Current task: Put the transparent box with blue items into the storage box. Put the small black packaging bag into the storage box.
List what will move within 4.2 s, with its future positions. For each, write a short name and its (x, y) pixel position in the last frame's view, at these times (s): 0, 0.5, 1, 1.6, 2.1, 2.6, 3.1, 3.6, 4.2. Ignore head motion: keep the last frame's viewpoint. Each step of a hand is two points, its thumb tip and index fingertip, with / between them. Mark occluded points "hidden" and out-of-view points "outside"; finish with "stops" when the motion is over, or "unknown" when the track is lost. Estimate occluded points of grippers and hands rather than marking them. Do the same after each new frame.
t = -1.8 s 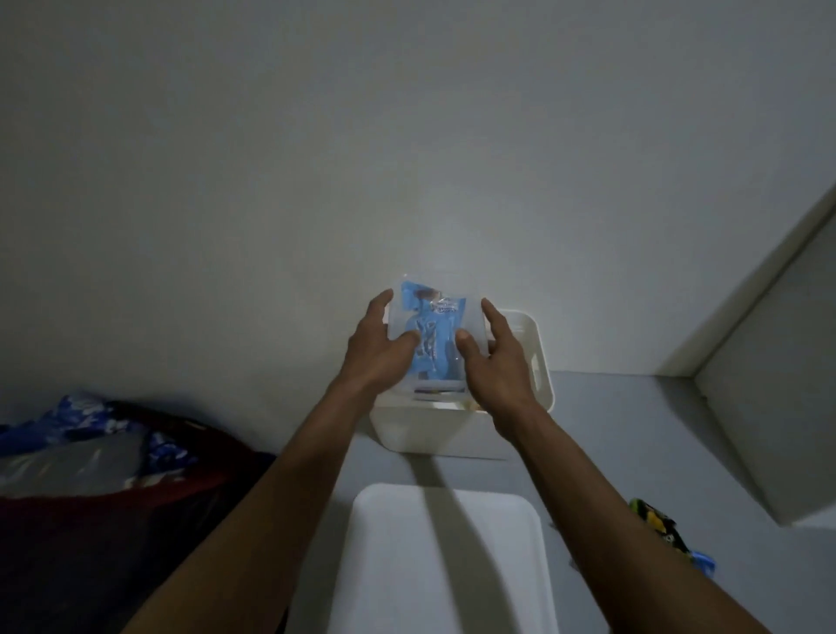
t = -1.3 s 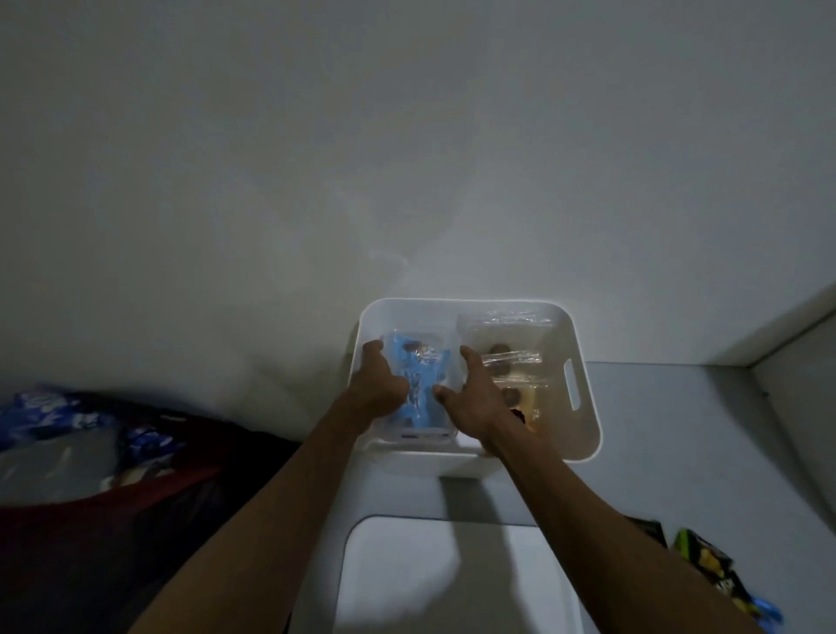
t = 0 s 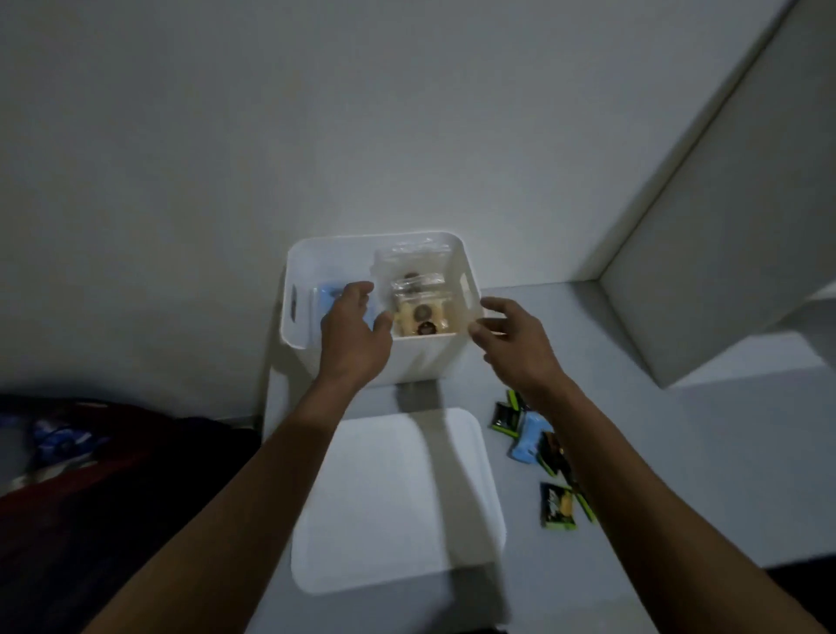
blue and black snack packets: (529, 441) (529, 441) (541, 437) (536, 460) (547, 456) (550, 462) (484, 366) (398, 287) hidden
brown and blue snack packets: (564, 464) (564, 464) (563, 480) (583, 487) (577, 458) (591, 447) (515, 337) (435, 289) hidden
left hand: (389, 312)/(372, 285) (551, 477)/(527, 442) (580, 468)/(559, 437) (593, 485)/(559, 477) (569, 469)/(562, 459) (576, 457)/(557, 438) (519, 359)/(494, 345) (411, 272)/(395, 263) (410, 266)/(399, 267)
right hand: (469, 326)/(479, 301) (632, 476)/(643, 450) (607, 497)/(591, 459) (618, 489)/(616, 461) (615, 456)/(616, 438) (632, 449)/(633, 424) (573, 344)/(575, 316) (444, 275)/(447, 261) (455, 278)/(455, 265)

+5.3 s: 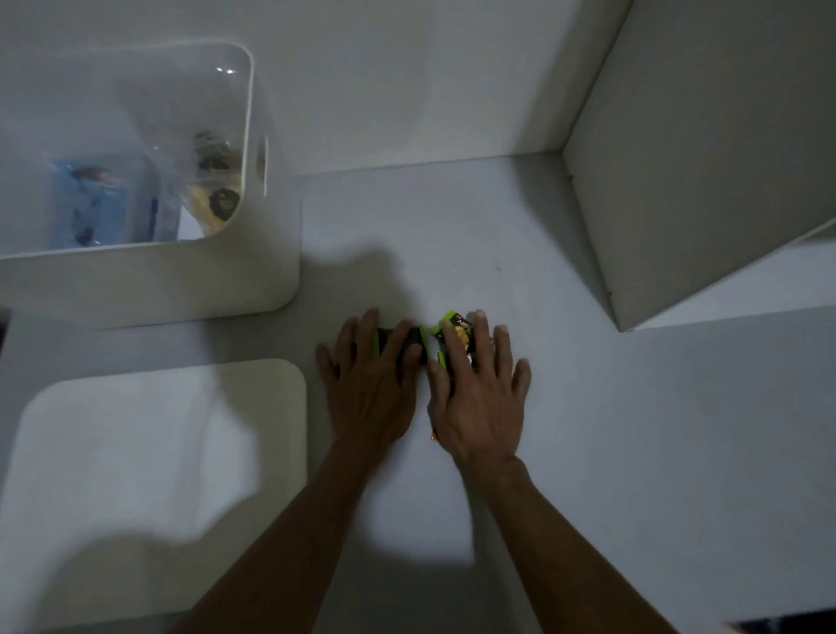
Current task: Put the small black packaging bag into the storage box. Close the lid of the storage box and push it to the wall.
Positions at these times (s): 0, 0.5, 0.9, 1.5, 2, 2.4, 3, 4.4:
black packets with green edges: (396, 341) (409, 340) (406, 348) (149, 136) (96, 122) hidden hidden hidden
black and yellow Nextar packets: (456, 339) (444, 335) (451, 333) (314, 155) (170, 131) (205, 209) (205, 209) hidden
white plastic lid: (154, 490) (154, 490) (154, 490) (154, 490) (154, 490) (154, 490) (154, 490) (45, 539)
left hand: (408, 350)/(403, 325) (409, 347)/(395, 334) (403, 347)/(390, 330) (25, 73)/(38, 59) outside/(53, 111) (7, 93)/(58, 113) outside outside
right hand: (439, 362)/(451, 326) (449, 344)/(461, 327) (456, 333)/(460, 321) (276, 112)/(298, 98) (89, 99)/(127, 126) (107, 104)/(152, 85) (178, 379)/(235, 325) (161, 545)/(278, 492)

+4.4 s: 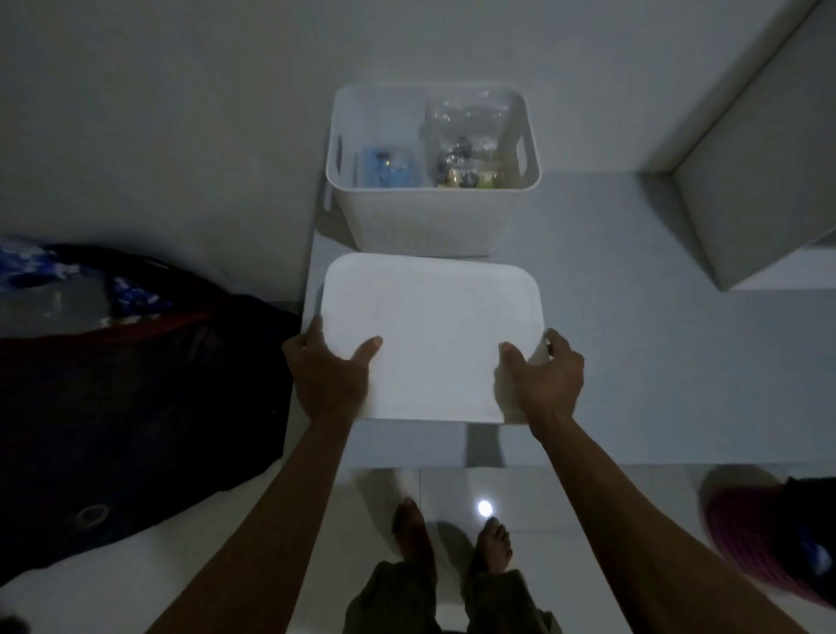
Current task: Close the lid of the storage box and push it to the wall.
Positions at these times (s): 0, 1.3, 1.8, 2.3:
white plastic lid: (432, 337) (435, 124) (433, 131) (432, 131)
white storage box: (431, 174) (431, 174) (428, 233) (428, 231)
left hand: (379, 340)/(321, 320) (404, 127)/(331, 98) (397, 130)/(333, 110) (395, 130)/(337, 114)
right hand: (505, 341)/(550, 332) (496, 123)/(533, 133) (495, 125)/(538, 122) (502, 125)/(542, 115)

